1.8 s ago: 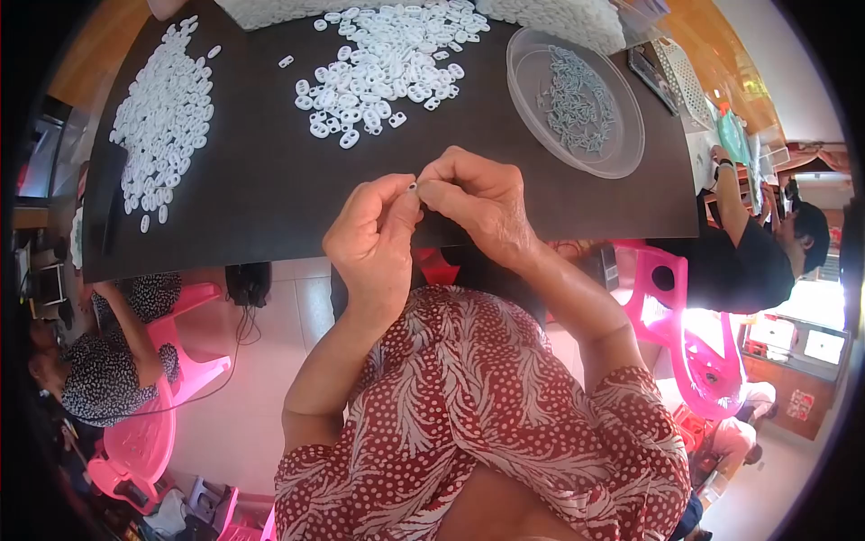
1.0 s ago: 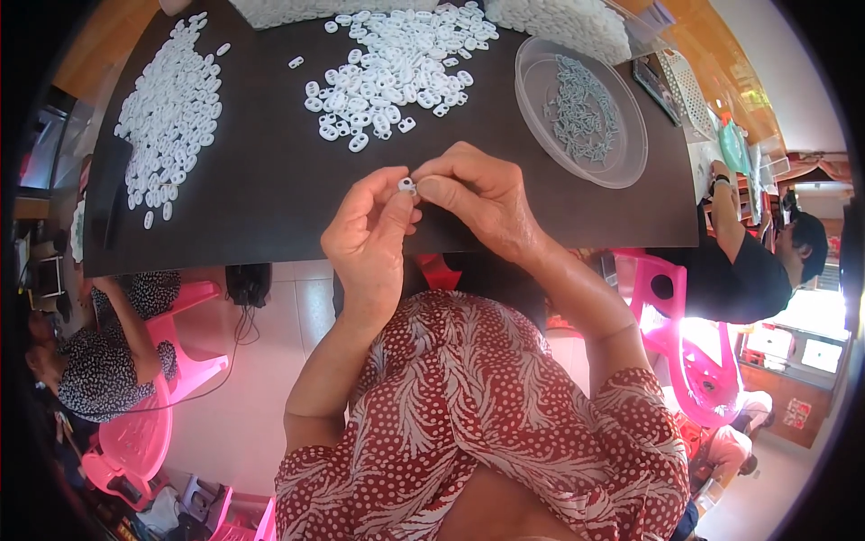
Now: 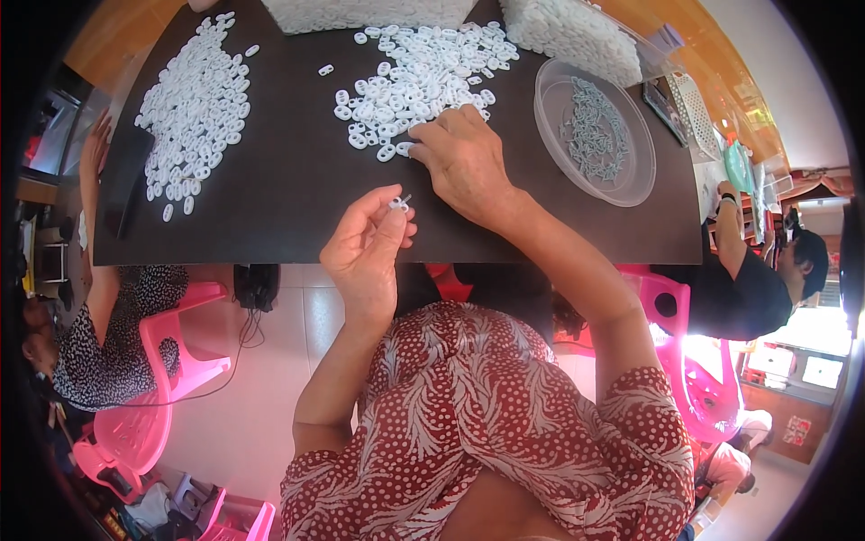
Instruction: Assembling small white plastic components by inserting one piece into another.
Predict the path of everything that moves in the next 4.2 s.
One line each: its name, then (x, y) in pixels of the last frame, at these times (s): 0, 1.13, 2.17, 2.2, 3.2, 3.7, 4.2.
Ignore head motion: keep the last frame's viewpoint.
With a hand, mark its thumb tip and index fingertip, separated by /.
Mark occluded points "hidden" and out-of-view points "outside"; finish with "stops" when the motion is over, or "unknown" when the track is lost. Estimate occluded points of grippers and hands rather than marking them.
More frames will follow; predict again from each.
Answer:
white plastic cord-lock insert: hidden (427, 203) (425, 204) (426, 204) (435, 211) (434, 217) (436, 223)
white oval cord-lock shell: (406, 149) (440, 180) (432, 194) (432, 194) (441, 200) (441, 208) (442, 215)
right hand: (419, 154)/(418, 139) (452, 181)/(442, 173) (439, 211)/(439, 194) (440, 213)/(440, 195) (447, 218)/(450, 193) (441, 224)/(448, 195) (435, 234)/(450, 204)

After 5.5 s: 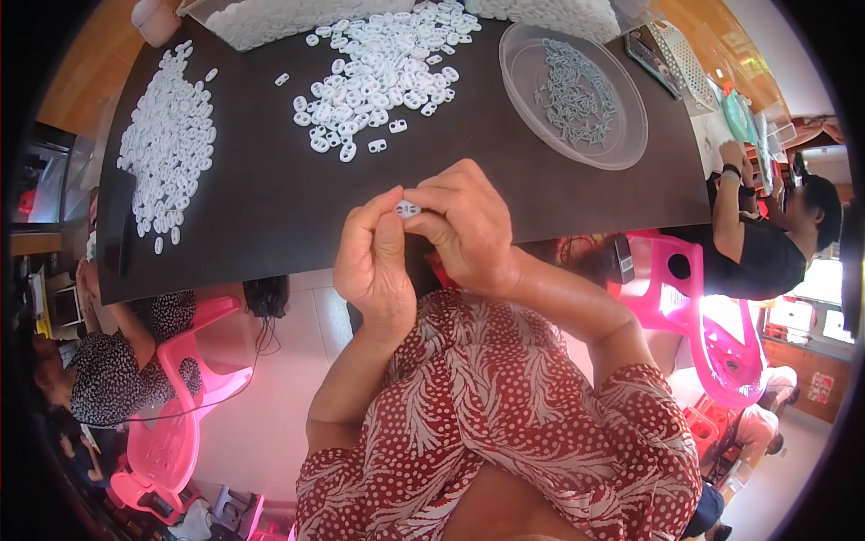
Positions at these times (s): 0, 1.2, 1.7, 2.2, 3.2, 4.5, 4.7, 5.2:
white plastic cord-lock insert: hidden hidden hidden hidden (426, 205) (414, 199) stops
small metal spring: hidden hidden hidden hidden (437, 205) (422, 197) (420, 196) hidden
left hand: (385, 215)/(387, 191) (412, 187)/(417, 178) (428, 202)/(428, 193) (421, 195)/(417, 191) (425, 209)/(421, 197) (414, 203)/(410, 195) stops
right hand: (412, 215)/(419, 194) (544, 95)/(544, 93) (530, 101)/(532, 97) (540, 95)/(545, 95) (451, 207)/(450, 195) (430, 198)/(429, 186) (428, 197)/(424, 183) (428, 202)/(425, 191)

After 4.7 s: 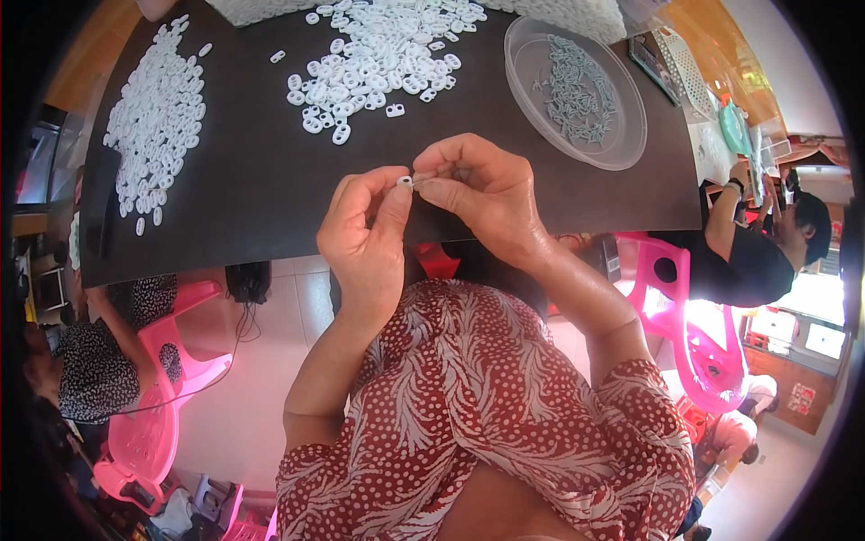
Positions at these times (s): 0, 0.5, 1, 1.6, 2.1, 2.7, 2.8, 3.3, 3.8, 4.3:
right hand: (425, 184)/(422, 168) (424, 188)/(421, 177) (423, 186)/(421, 168) (422, 190)/(421, 166) (421, 189)/(419, 175) (423, 190)/(425, 186) (421, 191)/(424, 188) (418, 187)/(414, 179) stops

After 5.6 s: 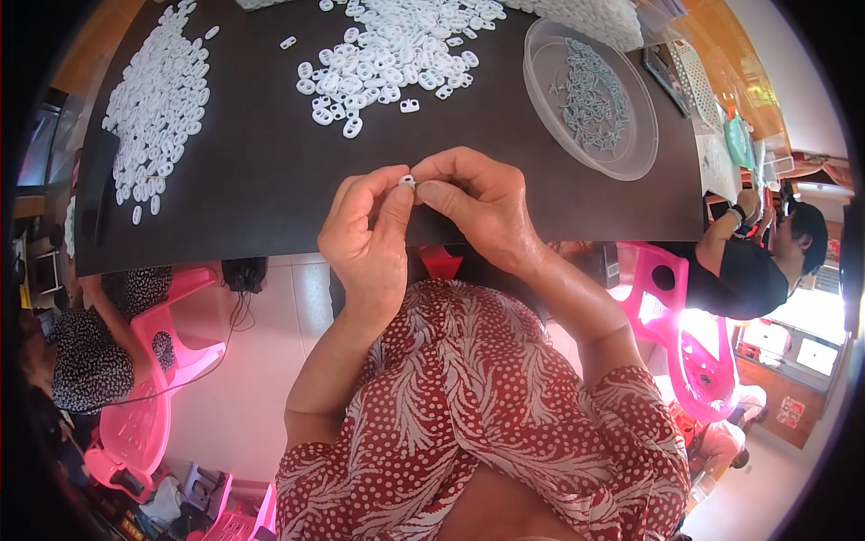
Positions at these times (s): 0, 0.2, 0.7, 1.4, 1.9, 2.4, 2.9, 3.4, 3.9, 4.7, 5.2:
white plastic cord-lock insert: (407, 181) (408, 181) (410, 183) (411, 184) (405, 183) (408, 184) (410, 186) (395, 180) (354, 195) (370, 177) (410, 172)
small metal spring: hidden hidden hidden hidden hidden (417, 186) (413, 182) (409, 178) (367, 190) (384, 172) (420, 170)
white oval cord-lock shell: (351, 127) (351, 127) (351, 127) (351, 127) (351, 127) (351, 127) (351, 127) (351, 127) (362, 147) (409, 162) (435, 169)
left hand: (407, 185)/(403, 172) (408, 186)/(404, 172) (407, 188)/(408, 176) (409, 190)/(408, 177) (406, 189)/(403, 176) (404, 188)/(403, 175) (408, 191)/(405, 177) (397, 186)/(388, 169) (354, 200)/(345, 176) (371, 182)/(364, 161) (408, 173)/(407, 160)
right hand: (425, 189)/(421, 178) (427, 185)/(421, 176) (427, 188)/(424, 183) (427, 190)/(425, 182) (420, 192)/(420, 186) (426, 190)/(425, 182) (425, 190)/(425, 189) (435, 137)/(431, 119) (377, 144)/(368, 135) (421, 167)/(428, 154) (438, 178)/(435, 158)

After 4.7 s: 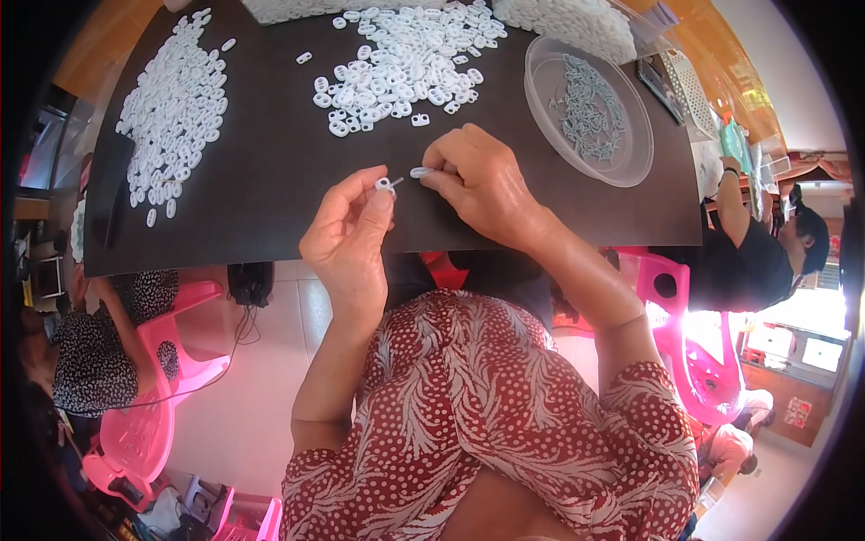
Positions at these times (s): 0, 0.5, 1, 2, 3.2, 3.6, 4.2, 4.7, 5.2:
white plastic cord-lock insert: (384, 185) (421, 181) (421, 182) (420, 195) (424, 196) (426, 195) (429, 198) (426, 198) (435, 201)
small metal spring: (397, 181) (430, 179) (432, 176) (431, 188) (433, 191) hidden hidden hidden hidden
white oval cord-lock shell: (420, 172) (444, 178) (448, 181) (451, 182) (441, 181) (437, 185) stops
left hand: (385, 190)/(378, 171) (420, 182)/(418, 170) (422, 185)/(416, 173) (419, 196)/(413, 179) (424, 198)/(419, 186) (426, 200)/(421, 183) (433, 201)/(420, 175) (428, 199)/(419, 173) (426, 197)/(426, 172)
right hand: (430, 178)/(437, 165) (447, 187)/(444, 168) (448, 191)/(443, 181) (455, 184)/(448, 173) (454, 183)/(444, 169) (451, 188)/(445, 175) (450, 191)/(446, 178) (445, 205)/(443, 185) (443, 216)/(446, 179)

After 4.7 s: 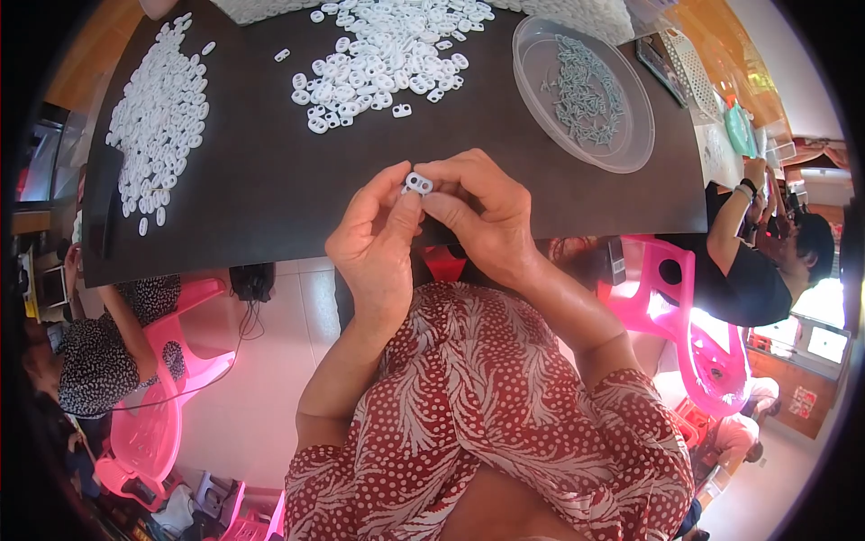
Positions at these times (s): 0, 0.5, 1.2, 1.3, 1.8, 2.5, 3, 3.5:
white plastic cord-lock insert: (411, 192) (419, 195) (419, 198) (418, 199) (412, 199) (412, 212) (414, 219) (417, 224)
white oval cord-lock shell: (419, 183) (423, 183) (421, 189) (420, 189) (414, 186) (413, 200) (417, 209) (419, 216)
left hand: (412, 193)/(403, 166) (409, 192)/(409, 165) (413, 202)/(407, 175) (411, 203)/(406, 175) (397, 202)/(397, 174) (398, 218)/(395, 186) (404, 226)/(397, 198) (410, 236)/(402, 208)
right hand: (431, 199)/(427, 178) (429, 210)/(430, 172) (430, 206)/(426, 174) (427, 206)/(424, 174) (418, 212)/(419, 175) (410, 234)/(416, 181) (412, 233)/(422, 187) (413, 236)/(425, 196)

